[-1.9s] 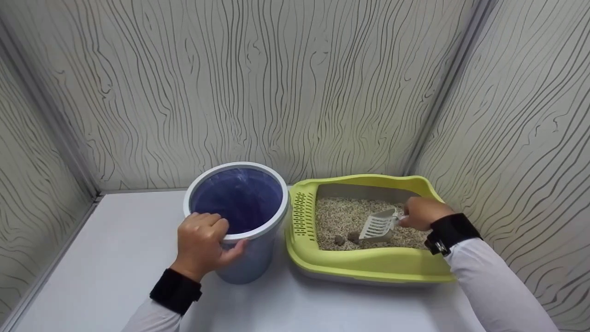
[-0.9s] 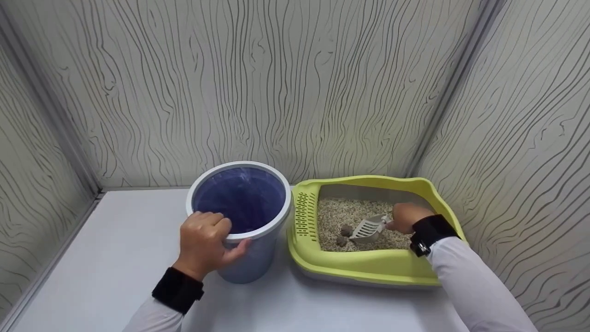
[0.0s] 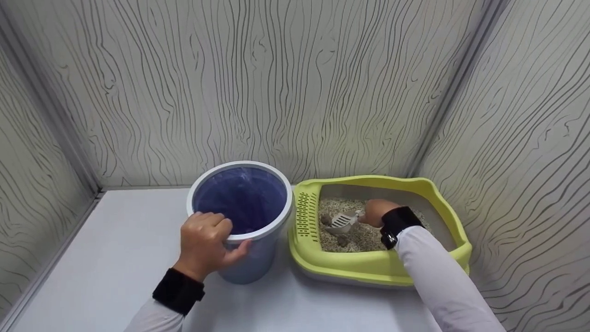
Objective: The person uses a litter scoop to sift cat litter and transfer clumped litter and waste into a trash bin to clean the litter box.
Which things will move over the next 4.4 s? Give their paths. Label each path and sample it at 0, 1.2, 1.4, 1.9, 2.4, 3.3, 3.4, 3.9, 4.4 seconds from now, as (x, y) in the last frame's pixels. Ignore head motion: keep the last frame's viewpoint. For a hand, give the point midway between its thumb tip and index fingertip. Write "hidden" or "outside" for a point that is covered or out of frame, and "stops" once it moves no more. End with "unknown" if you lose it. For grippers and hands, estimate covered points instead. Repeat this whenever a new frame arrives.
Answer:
white slotted litter scoop: (345, 221) (349, 204) (354, 199) (370, 193) (377, 193) (381, 193) (381, 194) (376, 198) (374, 200)
gray-brown litter clump: (326, 219) (340, 201) (344, 197) (358, 189) (364, 187) (393, 194) (394, 195) (363, 199) (362, 198)
right hand: (371, 229) (375, 223) (381, 220) (398, 219) (404, 229) (408, 230) (408, 230) (405, 233) (404, 234)

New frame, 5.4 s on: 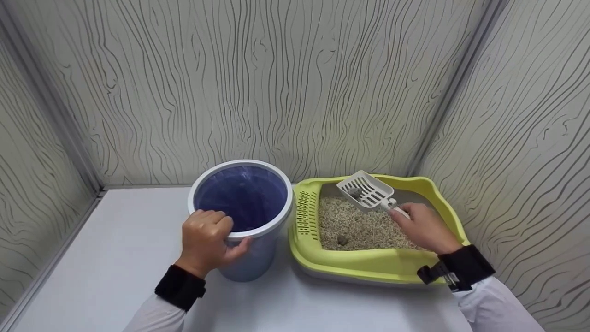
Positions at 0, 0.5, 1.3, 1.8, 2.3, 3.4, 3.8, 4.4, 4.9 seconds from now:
white slotted litter scoop: (368, 192) (352, 175) (289, 170) (262, 175) (262, 178) (354, 182) (371, 215) (366, 226) (361, 230)
gray-brown litter clump: (355, 193) (339, 178) (276, 180) (248, 197) hidden hidden hidden hidden hidden
right hand: (399, 225) (386, 209) (326, 197) (304, 198) (303, 200) (388, 202) (400, 220) (399, 225) (391, 225)

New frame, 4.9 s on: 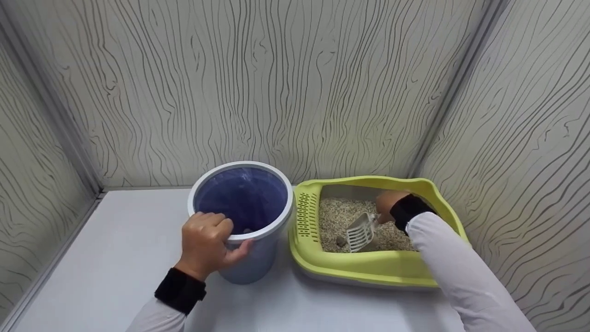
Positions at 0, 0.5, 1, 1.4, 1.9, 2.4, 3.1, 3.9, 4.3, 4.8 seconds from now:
white slotted litter scoop: (361, 231) (332, 229) (345, 222) (361, 209) (370, 199) (372, 198) (364, 211) (356, 220) stops
gray-brown litter clump: (341, 241) (338, 233) (336, 224) (350, 210) (361, 198) (369, 201) (362, 215) (348, 227) (352, 212) (351, 211)
right hand: (392, 227) (361, 234) (381, 227) (398, 221) (407, 225) (402, 234) (395, 243) stops

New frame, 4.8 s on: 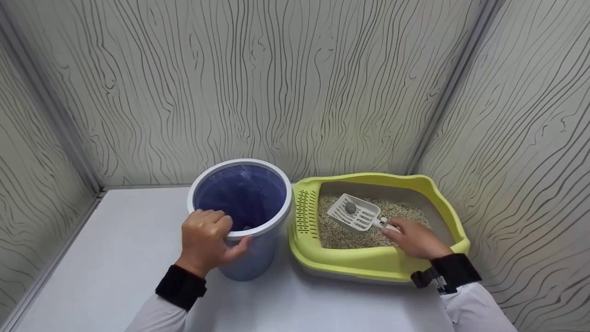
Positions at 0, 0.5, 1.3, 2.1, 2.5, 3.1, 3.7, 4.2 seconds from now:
white slotted litter scoop: (357, 213) (355, 203) (294, 166) (257, 167) (263, 166) (315, 162) (348, 204) (338, 219)
gray-brown litter clump: (350, 207) (348, 196) (287, 159) hidden hidden hidden hidden hidden
right hand: (390, 240) (390, 230) (333, 191) (307, 184) (310, 186) (355, 190) (379, 214) (372, 221)

